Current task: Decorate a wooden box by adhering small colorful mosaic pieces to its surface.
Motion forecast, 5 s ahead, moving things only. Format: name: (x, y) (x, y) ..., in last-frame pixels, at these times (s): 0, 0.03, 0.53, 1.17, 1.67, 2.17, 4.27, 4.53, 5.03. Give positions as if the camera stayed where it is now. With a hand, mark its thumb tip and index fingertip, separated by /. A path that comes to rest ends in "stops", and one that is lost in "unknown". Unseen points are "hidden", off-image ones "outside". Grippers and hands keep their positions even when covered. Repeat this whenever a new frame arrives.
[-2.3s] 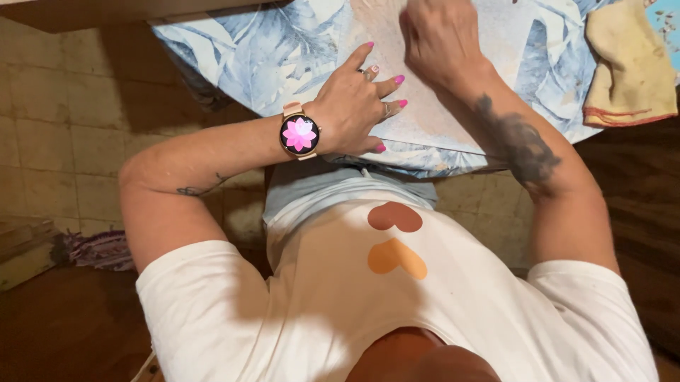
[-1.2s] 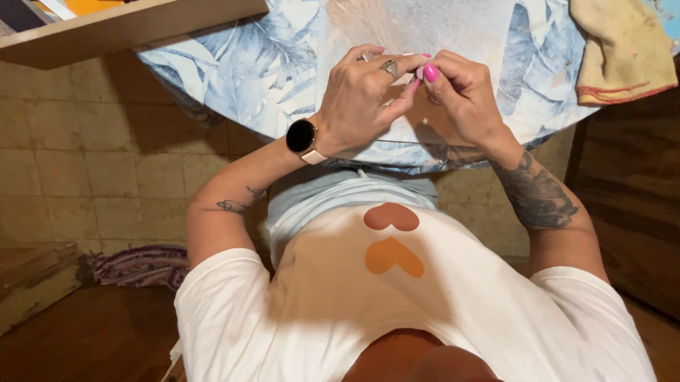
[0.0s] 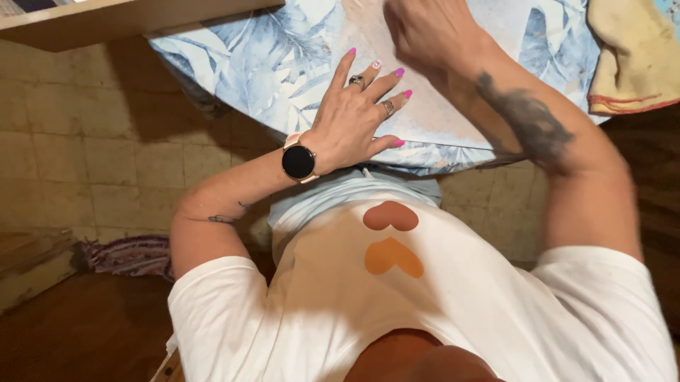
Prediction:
left hand: (402, 142)/(406, 94) (402, 143)/(407, 94) (440, 107)/(441, 60) (444, 88)/(448, 72) (412, 140)/(414, 94) (409, 142)/(413, 96) (413, 147)/(417, 96) (418, 144)/(420, 94) (445, 96)/(454, 68)
right hand: (413, 29)/(416, 26) (413, 40)/(419, 38) (481, 74)/(475, 92) (455, 75)/(448, 96) (484, 106)/(492, 108) (416, 40)/(422, 48) (417, 56)/(434, 57) (508, 107)/(504, 91) (459, 85)/(454, 98)

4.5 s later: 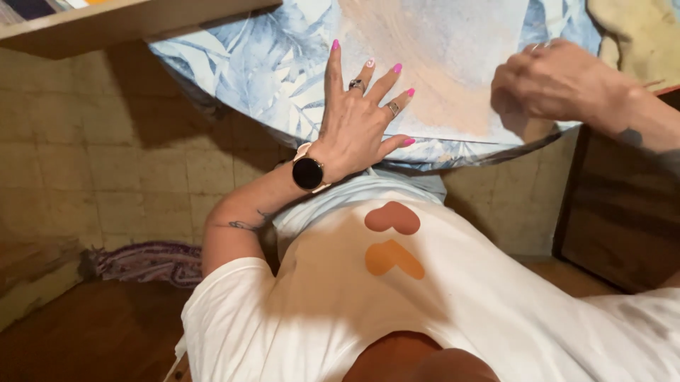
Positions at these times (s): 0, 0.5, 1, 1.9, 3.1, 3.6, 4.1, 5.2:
left hand: (414, 137)/(414, 87) (439, 86)/(446, 58) (444, 82)/(447, 74) (412, 140)/(416, 87) (445, 87)/(444, 80) (417, 135)/(414, 92) (415, 137)/(414, 91) (433, 95)/(443, 72)
right hand: (504, 96)/(499, 80) (452, 74)/(448, 88) (453, 76)/(447, 86) unknown

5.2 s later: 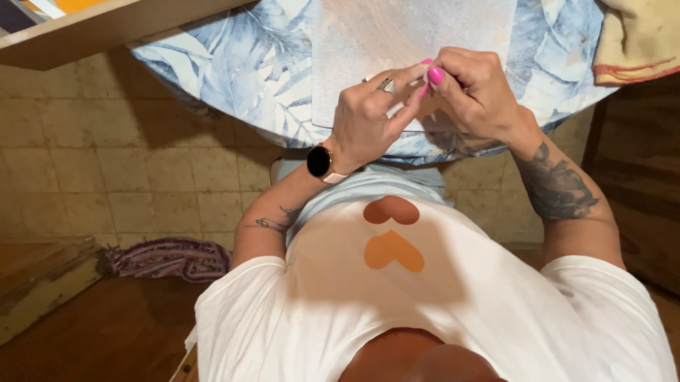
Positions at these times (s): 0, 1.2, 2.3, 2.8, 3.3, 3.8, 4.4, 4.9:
small round lilac mosaic piece: (427, 75) hidden (424, 71) hidden hidden hidden (439, 84) hidden
left hand: (419, 89)/(427, 65) (408, 138)/(400, 85) (420, 81)/(425, 59) (412, 123)/(406, 85) (411, 128)/(407, 84) (433, 103)/(430, 58) (431, 95)/(441, 74) (409, 124)/(405, 80)
right hand: (431, 71)/(429, 90) (396, 43)/(408, 39) (431, 67)/(427, 79) (473, 81)/(479, 89) (420, 48)/(417, 52) (472, 74)/(472, 87) (448, 78)/(450, 98) (482, 82)/(497, 90)

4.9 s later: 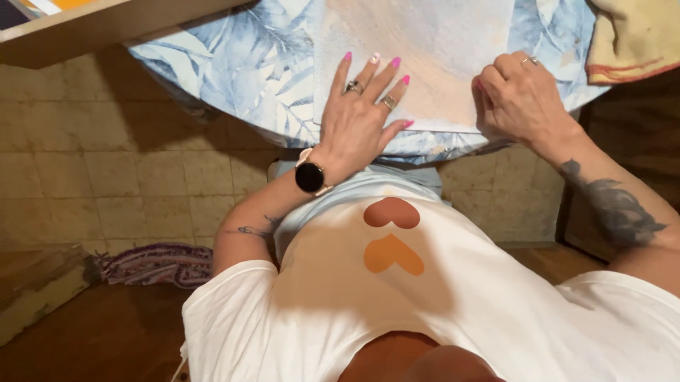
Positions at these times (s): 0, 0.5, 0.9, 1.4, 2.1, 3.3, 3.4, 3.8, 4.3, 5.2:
small round lilac mosaic piece: hidden hidden hidden (431, 76) hidden (439, 66) (441, 66) hidden hidden (426, 65)
left hand: (409, 123)/(405, 79) (411, 125)/(404, 79) (432, 97)/(429, 49) (423, 87)/(439, 65) (403, 117)/(405, 80) (430, 79)/(443, 55) (436, 79)/(445, 57) (417, 102)/(410, 77) (409, 115)/(409, 77) (419, 81)/(430, 50)
right hand: (479, 81)/(494, 89) (397, 16)/(409, 24) (473, 62)/(474, 75) (438, 74)/(430, 89) (428, 82)/(441, 87) (446, 61)/(442, 79) (449, 61)/(439, 77) (472, 84)/(480, 83) (406, 23)/(421, 34) (432, 62)/(424, 77)

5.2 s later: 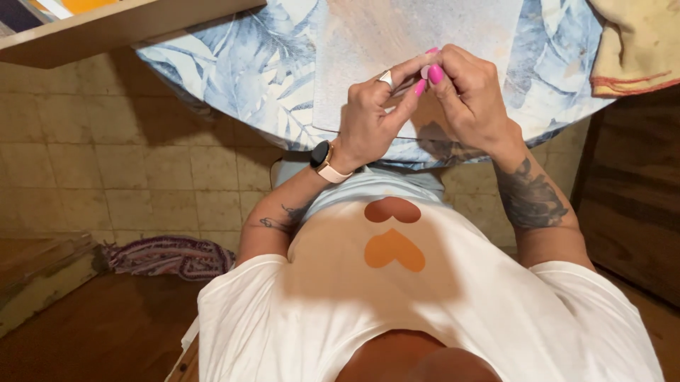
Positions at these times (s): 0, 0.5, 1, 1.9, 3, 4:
small round lilac mosaic piece: (426, 71) hidden hidden (435, 51) hidden (428, 72)
left hand: (418, 87)/(430, 56) (414, 113)/(411, 84) (408, 121)/(409, 86) (428, 66)/(439, 37) (403, 115)/(406, 78) (423, 82)/(427, 60)
right hand: (431, 69)/(425, 82) (469, 96)/(481, 97) (403, 38)/(420, 44) (445, 51)/(435, 62) (399, 29)/(414, 34) (434, 68)/(434, 84)

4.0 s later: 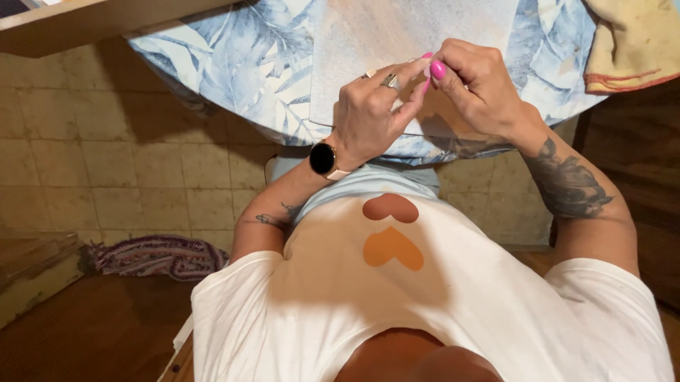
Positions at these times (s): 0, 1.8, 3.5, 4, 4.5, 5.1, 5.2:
left hand: (423, 80)/(427, 57) (403, 135)/(404, 83) (402, 120)/(403, 82) (424, 108)/(415, 60) (429, 84)/(445, 57) (433, 78)/(441, 62) (432, 77)/(438, 62)
right hand: (434, 66)/(434, 82) (389, 22)/(408, 33) unknown

